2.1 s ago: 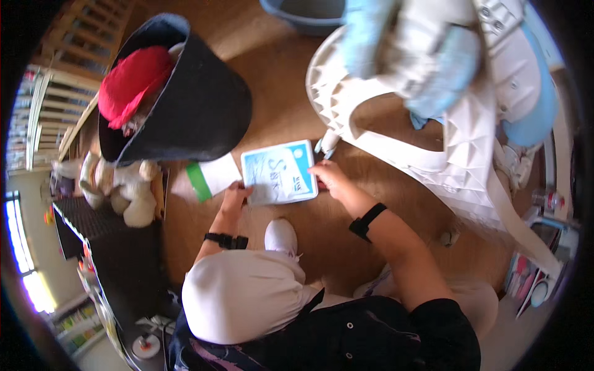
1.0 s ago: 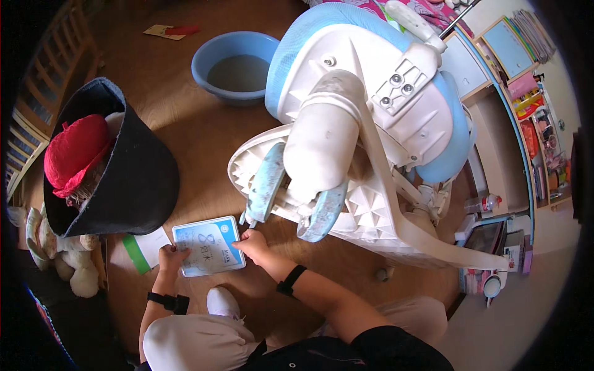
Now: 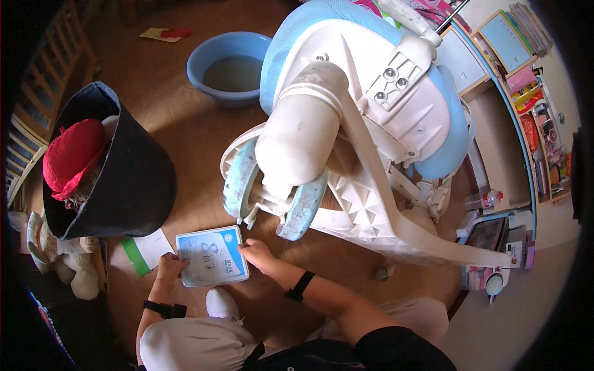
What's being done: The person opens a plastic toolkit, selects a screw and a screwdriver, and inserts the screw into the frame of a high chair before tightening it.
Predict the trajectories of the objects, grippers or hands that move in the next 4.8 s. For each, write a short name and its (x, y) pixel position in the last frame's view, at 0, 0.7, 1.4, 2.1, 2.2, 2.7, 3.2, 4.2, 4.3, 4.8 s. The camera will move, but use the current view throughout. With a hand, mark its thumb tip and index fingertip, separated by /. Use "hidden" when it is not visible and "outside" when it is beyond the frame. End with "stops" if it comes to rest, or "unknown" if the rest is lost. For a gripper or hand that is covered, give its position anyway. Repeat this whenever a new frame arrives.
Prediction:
blue and white hinged tool box: (212, 256) (206, 246) (207, 239) stops
white pen-shaped tool: hidden (210, 236) (210, 236) (210, 236) (210, 236) (210, 236) (210, 237) (232, 222) (230, 224) (224, 227)
white square socket plate: hidden (198, 267) (198, 267) (204, 266) (205, 266) (208, 266) stops
left hand: (187, 261)/(180, 262) (157, 219)/(170, 219) (208, 281)/(207, 278) (204, 277)/(197, 258) (203, 274)/(196, 254) (206, 278)/(201, 255) (204, 273)/(200, 255) (203, 272)/(204, 260) (203, 271)/(205, 259) (205, 272)/(204, 253)
right hand: (235, 246)/(240, 251) (239, 222)/(234, 224) (251, 250)/(251, 249) (250, 261)/(252, 260) (248, 256)/(249, 255) (224, 237)/(225, 235) (232, 238)/(230, 234) (235, 234)/(232, 236) (233, 232)/(229, 234) (229, 229)/(223, 233)

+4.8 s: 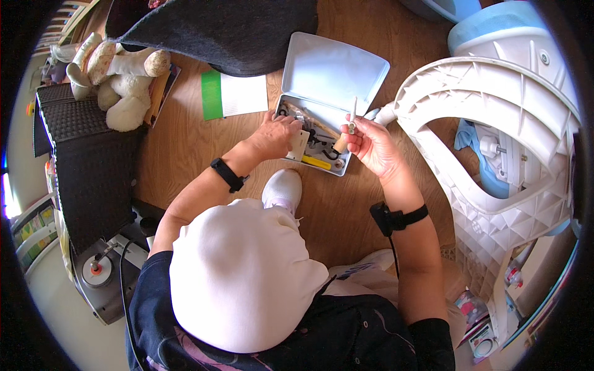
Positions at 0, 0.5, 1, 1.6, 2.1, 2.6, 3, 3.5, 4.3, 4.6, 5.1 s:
white pen-shaped tool: (353, 114) (352, 107) (335, 118) (327, 116) stops
white square socket plate: (300, 145) (300, 143) (297, 147) (283, 132) (245, 124) stops
left hand: (286, 146)/(298, 126) (286, 145)/(295, 127) (283, 149)/(293, 135) (276, 136)/(279, 124) (238, 119)/(237, 118) (233, 120)/(225, 117) (238, 137)/(236, 128) (243, 140)/(239, 129) (240, 136)/(233, 127) (241, 136)/(238, 132) (239, 134)/(238, 128)
right hand: (360, 120)/(348, 119) (354, 124)/(345, 122) (350, 128)/(352, 122) (347, 134)/(348, 131) (330, 150)/(329, 144) (329, 150)/(327, 146) (319, 145)/(316, 140) (320, 148)/(321, 145) (323, 142)/(321, 140) (320, 145)/(321, 143) (325, 142)/(323, 142)

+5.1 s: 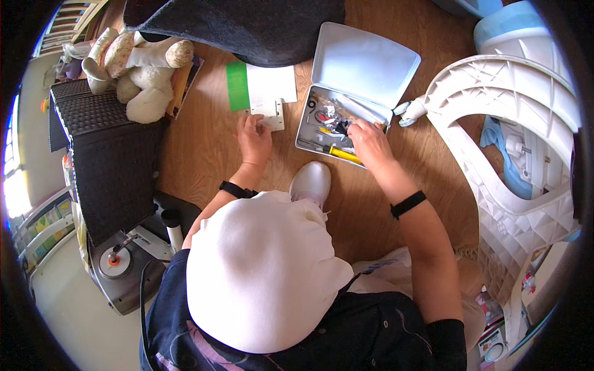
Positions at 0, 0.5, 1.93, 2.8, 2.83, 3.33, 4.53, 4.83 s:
short metal hex key: hidden hidden (359, 128) (515, 274) (536, 269) hidden hidden (536, 276)
left hand: (266, 126)/(264, 120) (312, 159)/(319, 153) (305, 133)/(307, 129) (311, 135)/(315, 130) (307, 136)/(311, 131) (309, 134)/(313, 131) (309, 135)/(313, 132) (323, 133)/(332, 122)
right hand: (353, 135)/(352, 135) (349, 140)/(345, 140) (361, 135)/(364, 128) (510, 287)/(514, 284) (534, 284)/(536, 284) unknown

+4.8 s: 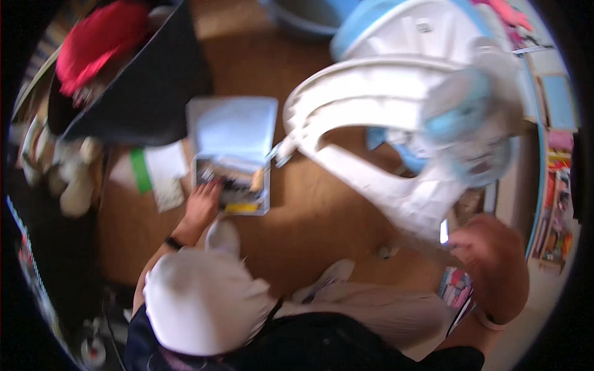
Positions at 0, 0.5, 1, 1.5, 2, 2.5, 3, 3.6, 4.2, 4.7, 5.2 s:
short metal hex key: (445, 235) (222, 203) (230, 185) hidden hidden hidden hidden hidden hidden hidden hidden
long metal hex key: hidden (199, 194) (218, 183) (256, 194) (271, 201) (289, 209) (309, 218) (506, 124) (479, 97) stops
left hand: (213, 197)/(217, 185) (197, 189)/(198, 186) (215, 191)/(216, 191) (260, 204)/(252, 193) (291, 225)/(296, 217) (294, 236)/(304, 228) (295, 230)/(305, 226) (250, 193)/(251, 189) (223, 199)/(224, 198) stops
right hand: (459, 250)/(455, 241) (241, 210)/(231, 204) (231, 193)/(230, 180) (279, 223)/(287, 219) (315, 237)/(312, 212) (330, 240)/(332, 229) (339, 239)/(344, 233) (513, 138)/(512, 133) (486, 106)/(485, 103) stops

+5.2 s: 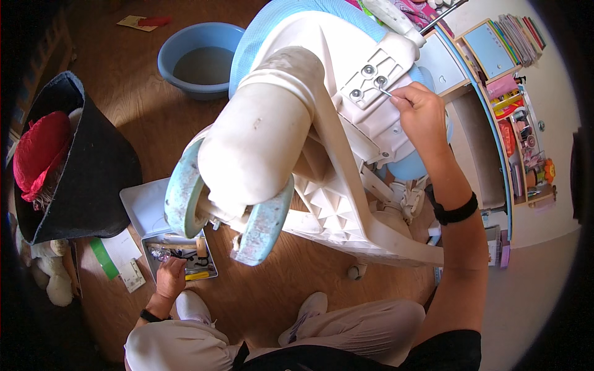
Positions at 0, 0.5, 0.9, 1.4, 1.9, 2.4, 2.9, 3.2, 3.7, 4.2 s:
long metal hex key: (386, 93) (387, 90) (386, 92) (378, 93) (375, 90) (362, 91) (359, 77) (363, 72) stops
right hand: (396, 99)/(395, 95) (398, 94)/(394, 88) (393, 99)/(392, 96) (376, 97)/(373, 100) (372, 98)/(375, 106) (368, 87)/(358, 95) (383, 79)/(357, 79) (380, 79)/(360, 76) (366, 79)/(359, 86) (373, 86)/(385, 102)

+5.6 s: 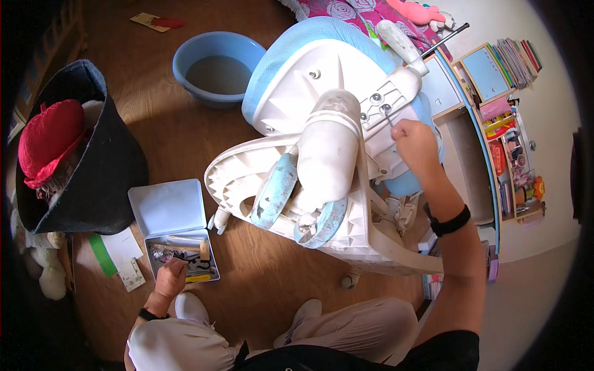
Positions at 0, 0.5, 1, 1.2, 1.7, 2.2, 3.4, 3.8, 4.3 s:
long metal hex key: (389, 121) (380, 113) (361, 106) (359, 107) (380, 108) (400, 110) (388, 121) (387, 113) (383, 109)
right hand: (398, 132)/(398, 135) (374, 116)/(376, 129) (361, 108)/(357, 119) (365, 113)/(369, 120) (370, 95)/(368, 88) (411, 106)/(407, 108) (388, 135)/(386, 131) (406, 123)/(400, 117) (401, 121)/(396, 116)

